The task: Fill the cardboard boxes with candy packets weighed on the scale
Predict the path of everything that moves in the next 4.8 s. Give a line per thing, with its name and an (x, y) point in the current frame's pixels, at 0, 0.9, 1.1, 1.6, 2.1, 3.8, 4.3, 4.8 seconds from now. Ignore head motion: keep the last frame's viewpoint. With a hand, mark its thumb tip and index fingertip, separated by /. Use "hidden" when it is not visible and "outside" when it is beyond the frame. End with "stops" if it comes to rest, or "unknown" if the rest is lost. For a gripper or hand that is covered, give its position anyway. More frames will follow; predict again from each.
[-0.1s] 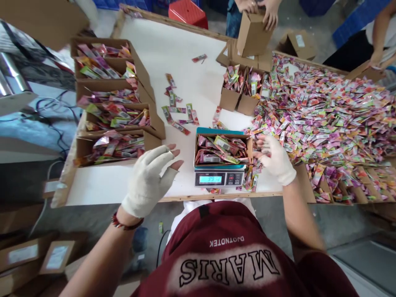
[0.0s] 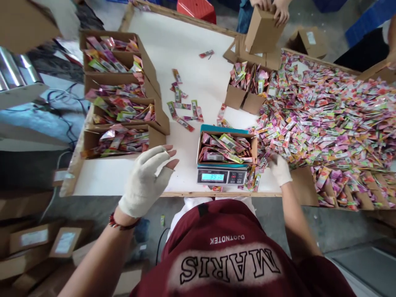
cardboard box of candy: (226, 150) (226, 150) (226, 150) (227, 148) (159, 174) (127, 128) stops
cardboard box of candy: (314, 186) (314, 186) (314, 186) (310, 186) (287, 159) (240, 146) (238, 153) (238, 153)
handful of candy packets: hidden hidden hidden hidden hidden hidden (257, 135) (265, 128)
left hand: (176, 161)/(178, 158) (236, 145)/(236, 145) (237, 144)/(236, 147) (238, 166)/(239, 158) (161, 191)/(174, 188) (226, 139)/(228, 141) (248, 129)/(247, 129) (242, 131)/(249, 117)
right hand: (258, 156)/(259, 151) (274, 170)/(274, 169) (282, 168)/(276, 167) (304, 175)/(310, 168) (286, 173)/(285, 165) unknown

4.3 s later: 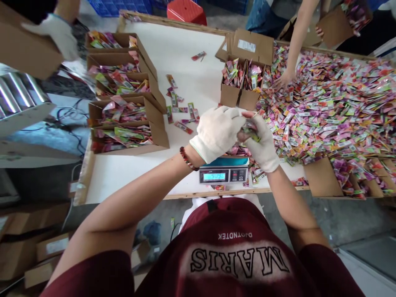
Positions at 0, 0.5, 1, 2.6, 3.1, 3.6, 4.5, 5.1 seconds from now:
cardboard box of candy: (232, 150) (232, 150) (228, 142) (172, 165) (133, 154) (139, 145) stops
cardboard box of candy: (328, 177) (328, 177) (328, 177) (247, 137) (228, 147) (229, 147) (233, 148) (233, 148)
handful of candy packets: (249, 130) (254, 123) (322, 114) hidden hidden hidden hidden hidden
purple candy packet: hidden hidden hidden hidden hidden hidden (295, 126) (256, 129)
left hand: (238, 126)/(239, 125) (234, 128)/(240, 113) (210, 134)/(209, 129) (167, 183)/(178, 181) (139, 165)/(142, 165) (171, 162)/(174, 156) (186, 161)/(188, 156) (191, 164)/(192, 157)
right hand: (240, 134)/(244, 113) (250, 123)/(248, 114) (312, 113)/(317, 105) (247, 151)/(246, 146) (260, 152)/(260, 137) (249, 146)/(243, 141) (289, 128)/(290, 117) (259, 136)/(250, 135)

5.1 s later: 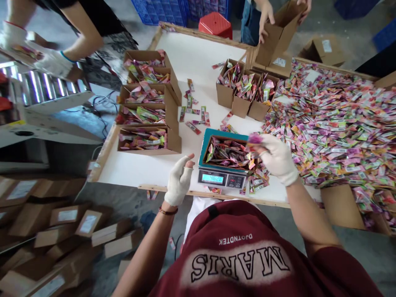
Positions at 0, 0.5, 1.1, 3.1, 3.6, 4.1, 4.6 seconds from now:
cardboard box of candy: (230, 154) (230, 154) (230, 154) (153, 157) (149, 157) (143, 143) (143, 146)
cardboard box of candy: (350, 207) (350, 207) (350, 207) (236, 144) (233, 151) stops
left hand: (191, 162)/(193, 156) (204, 151)/(204, 143) (193, 158)/(194, 152) (154, 168)/(155, 171) (163, 166)/(162, 170) (172, 150)/(162, 146) (215, 140)/(211, 132)
right hand: (257, 147)/(249, 145) (228, 151)/(230, 143) (301, 147)/(307, 137) (245, 158)/(241, 160) (280, 163)/(280, 157) (232, 157)/(231, 144) (306, 151)/(315, 137)

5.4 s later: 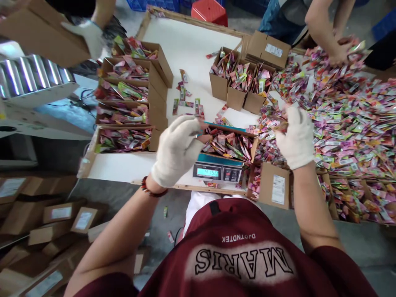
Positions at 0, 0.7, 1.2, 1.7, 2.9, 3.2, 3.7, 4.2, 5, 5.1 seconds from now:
cardboard box of candy: (228, 144) (228, 144) (228, 144) (228, 144) (225, 143) (231, 142) (202, 159) (169, 150) (117, 137) (117, 137)
cardboard box of candy: (222, 73) (222, 73) (222, 73) (222, 73) (222, 73) (222, 73) (222, 73) (217, 72) (215, 134) (213, 136)
cardboard box of candy: (272, 184) (272, 184) (270, 185) (289, 188) (282, 180) stops
left hand: (207, 136)/(208, 130) (185, 151)/(186, 154) (262, 194)/(259, 190) (270, 211)/(269, 210) (210, 142)/(212, 141) (222, 137)/(223, 137) (199, 172)/(204, 175) unknown
right hand: (274, 128)/(277, 110) (228, 148)/(226, 147) (276, 155)/(279, 149) (303, 180)/(305, 172) (241, 147)/(238, 150) (250, 139)/(246, 142) (240, 94)/(236, 88) (209, 83)/(212, 82) (237, 148)/(233, 150) (237, 147)/(235, 145)

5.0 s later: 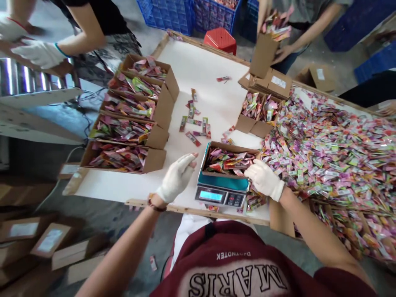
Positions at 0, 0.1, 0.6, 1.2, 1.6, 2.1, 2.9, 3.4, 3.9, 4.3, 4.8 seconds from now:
cardboard box of candy: (230, 162) (230, 166) (230, 174) (243, 175) (243, 175) (243, 175) (243, 175) (243, 175) (243, 175) (243, 175) (228, 173)
handful of candy packets: hidden hidden hidden hidden hidden hidden (261, 188) (263, 169) (306, 160) (304, 163) hidden
left hand: (193, 163)/(197, 157) (199, 165)/(202, 160) (180, 185)/(182, 179) (211, 180)/(211, 163) (228, 168)/(226, 145) (224, 169)/(223, 147) (201, 177)/(202, 164) (214, 176)/(215, 162) (215, 177)/(219, 166) (237, 172)/(240, 164) (228, 185)/(233, 184)
right hand: (250, 178)/(246, 179) (253, 179)/(251, 176) (239, 167)/(235, 164) (259, 180)/(262, 177) (276, 183)/(273, 181) (233, 174)/(226, 164) (263, 194)/(262, 193) (266, 175)/(261, 177) (298, 167)/(303, 179) (296, 171)/(297, 182) (278, 205)/(284, 202)

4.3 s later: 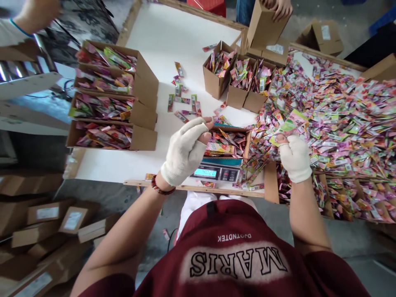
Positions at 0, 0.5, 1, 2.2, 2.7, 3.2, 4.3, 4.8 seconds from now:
cardboard box of candy: (225, 144) (214, 147) (130, 173) (114, 144) stops
cardboard box of candy: (281, 183) (281, 182) (286, 164) (225, 133) (224, 139) (222, 139) (223, 150) (223, 150)
left hand: (209, 136)/(217, 130) (215, 159)/(222, 158) (142, 186)/(149, 186) (185, 136)/(184, 118) (217, 153)/(219, 154) (219, 155)/(219, 155) (193, 147)/(197, 133) (164, 172)/(162, 167)
right hand: (281, 136)/(283, 148) (270, 177)/(276, 174) (279, 171)/(277, 167) unknown

